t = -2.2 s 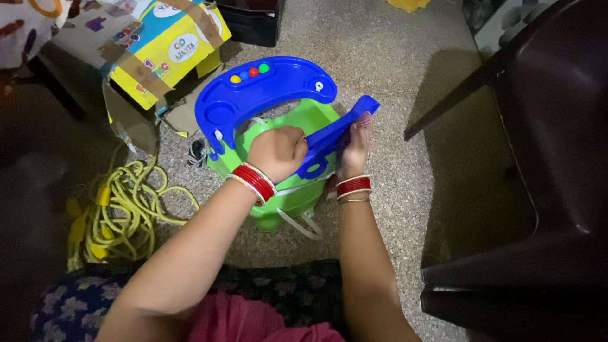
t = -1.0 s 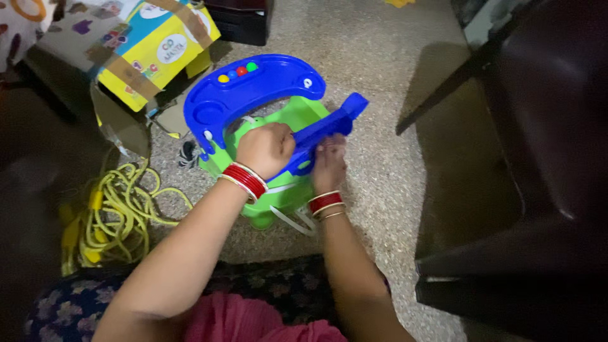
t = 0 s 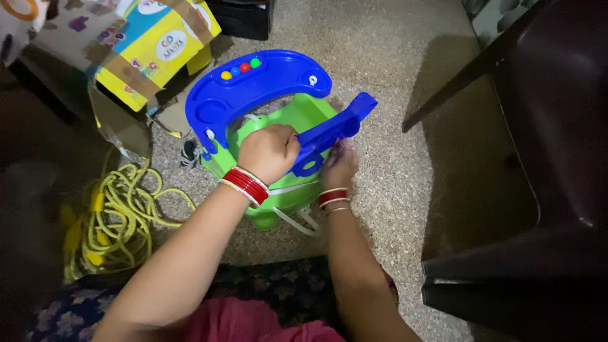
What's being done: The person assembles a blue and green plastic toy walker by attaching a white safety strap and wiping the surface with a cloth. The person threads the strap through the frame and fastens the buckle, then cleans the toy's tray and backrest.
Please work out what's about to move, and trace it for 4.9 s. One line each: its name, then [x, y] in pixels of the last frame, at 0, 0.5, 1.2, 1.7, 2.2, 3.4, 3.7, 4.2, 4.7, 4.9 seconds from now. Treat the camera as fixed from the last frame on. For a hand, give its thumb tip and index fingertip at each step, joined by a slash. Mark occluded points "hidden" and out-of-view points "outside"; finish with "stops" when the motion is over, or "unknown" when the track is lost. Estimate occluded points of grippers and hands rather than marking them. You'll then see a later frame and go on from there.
blue and green plastic toy seat: [275, 122] [269, 121] [267, 128] [267, 132] [271, 122] stops
pink checked cloth: [336, 152] [334, 148] [325, 177] [335, 184] [320, 185] [333, 149] [330, 147] [292, 152] [293, 151] [310, 149]
left hand: [294, 139]/[290, 142] [298, 139]/[293, 143] [298, 138]/[293, 140] [304, 140]/[298, 120] [306, 172]/[309, 173] [271, 177]/[261, 162] [271, 181]/[261, 162] [270, 181]/[263, 155] [266, 181]/[259, 149] [264, 184]/[255, 150]
right hand: [335, 150]/[335, 139] [326, 154]/[332, 140] [303, 181]/[303, 169] [368, 168]/[348, 157] [344, 179]/[343, 161] [322, 146]/[319, 145] [326, 147]/[326, 143] [295, 154]/[297, 148] [294, 165]/[291, 158] [313, 154]/[311, 149]

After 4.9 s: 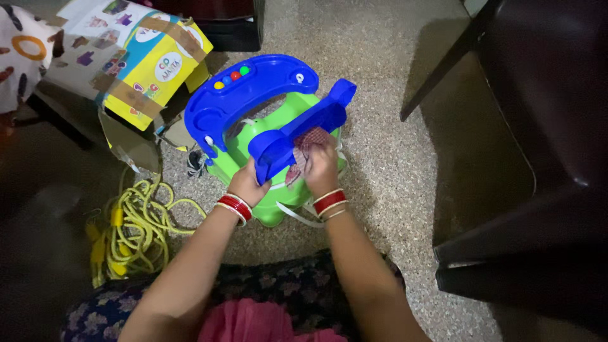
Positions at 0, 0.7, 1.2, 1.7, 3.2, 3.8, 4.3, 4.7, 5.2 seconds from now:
pink checked cloth: [308, 148] [288, 166] [308, 161] [302, 169] [332, 124] [301, 161] [299, 171] [299, 169] [321, 153]
left hand: [268, 186]/[257, 154] [283, 141]/[284, 134] [290, 149]/[285, 136] [285, 151]/[283, 137] [286, 144]/[285, 136] [273, 131]/[283, 131] [289, 141]/[280, 118] [298, 147]/[282, 122] [298, 151]/[287, 133]
right hand: [311, 153]/[309, 148] [280, 180]/[278, 175] [292, 172]/[289, 163] [271, 192]/[273, 184] [335, 122]/[336, 114] [313, 156]/[310, 141] [302, 162]/[300, 151] [306, 162]/[301, 153] [325, 148]/[327, 146]

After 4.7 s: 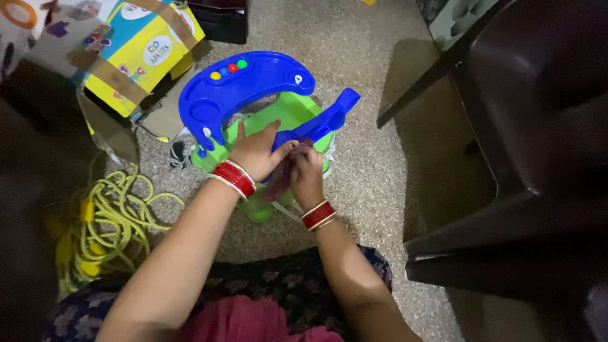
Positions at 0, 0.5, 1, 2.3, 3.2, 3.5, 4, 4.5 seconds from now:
blue and green plastic toy seat: [264, 125] [263, 123] [259, 124] [265, 122] [278, 90] [281, 91] [275, 89] [267, 95]
pink checked cloth: [290, 166] [308, 152] [281, 188] [377, 190] [276, 170] [281, 169] [295, 161] [327, 134]
left hand: [294, 145]/[277, 120] [293, 148]/[281, 130] [291, 148]/[279, 129] [272, 191]/[260, 151] [308, 146]/[294, 136] [309, 148]/[294, 141] [305, 149]/[293, 131] [294, 154]/[280, 141]
right hand: [297, 160]/[293, 151] [312, 148]/[313, 146] [280, 174]/[278, 171] [369, 179]/[402, 174] [239, 172]/[233, 162] [225, 180]/[225, 168] [293, 158]/[306, 150] [351, 115]/[334, 105]

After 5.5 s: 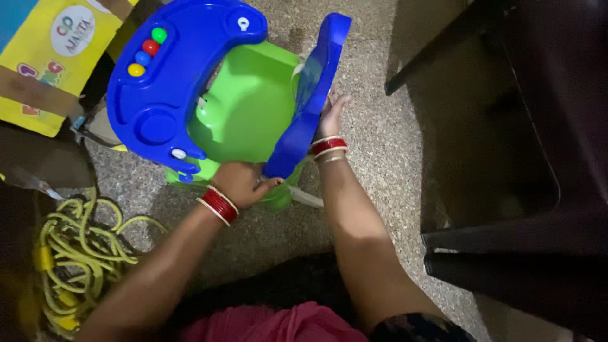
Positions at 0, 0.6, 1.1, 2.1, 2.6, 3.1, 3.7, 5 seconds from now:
blue and green plastic toy seat: [236, 103] [219, 108] [224, 109] [199, 153] [194, 147] [192, 142] [188, 136] [213, 170]
pink checked cloth: [325, 109] [288, 225] [311, 139] [356, 195] [300, 168] [318, 219] [382, 220] [382, 220]
white safety strap with buckle: [306, 198] [306, 198] [306, 198] [306, 198] [306, 198] [306, 198] [306, 198] [340, 204]
left hand: [278, 183]/[261, 167] [274, 181]/[257, 167] [276, 181]/[255, 159] [183, 235]/[162, 191] [204, 226]/[188, 202] [210, 222]/[176, 193] [160, 183]/[129, 185] [254, 260]/[236, 242]
right hand: [350, 93]/[315, 82] [286, 195]/[280, 169] [320, 127]/[299, 116] [321, 160]/[314, 163] [275, 161]/[268, 160] [327, 159]/[313, 160] [270, 188]/[280, 163] [352, 173]/[328, 162]

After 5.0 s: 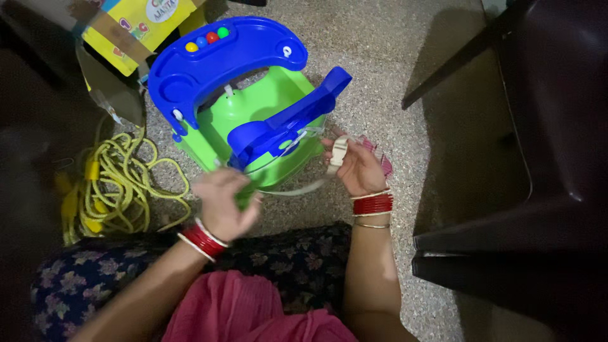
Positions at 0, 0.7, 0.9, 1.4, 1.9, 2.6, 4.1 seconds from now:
white safety strap with buckle: [336, 157] [301, 152] [300, 155] [300, 169] [296, 157] [310, 188] [293, 191]
left hand: [257, 196]/[246, 176] [266, 172]/[269, 162] [267, 178]/[274, 171] [296, 179]/[294, 167] [296, 167]/[291, 161] [306, 199]/[307, 197] [276, 187]/[279, 188]
right hand: [352, 140]/[335, 130] [325, 139]/[318, 136] [323, 141]/[319, 148] [310, 145]/[306, 157] [310, 141]/[295, 143] [311, 195]/[306, 184] [288, 202]/[288, 179]

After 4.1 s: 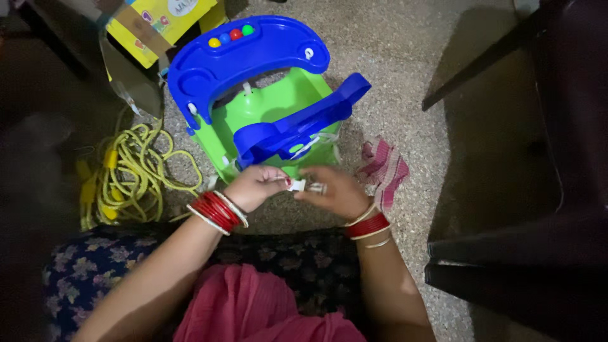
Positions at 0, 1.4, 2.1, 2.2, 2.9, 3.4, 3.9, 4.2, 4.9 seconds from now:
white safety strap with buckle: [304, 186] [358, 130] [296, 164] [298, 188] [289, 175] [287, 185] [282, 162] [290, 151] [282, 186]
left hand: [287, 181]/[290, 182] [299, 149]/[299, 142] [299, 179]/[286, 164] [295, 200]/[295, 195] [297, 175]/[291, 176] [289, 188]/[288, 194] [274, 173]/[282, 154] [281, 159]/[286, 149] [270, 189]/[274, 181]
right hand: [299, 197]/[301, 174] [363, 134]/[377, 125] [299, 154]/[296, 138] [294, 150]/[294, 145] [285, 154]/[292, 155] [282, 179]/[283, 184] [306, 186]/[304, 174] [308, 177]/[305, 174] [294, 174]/[294, 164]

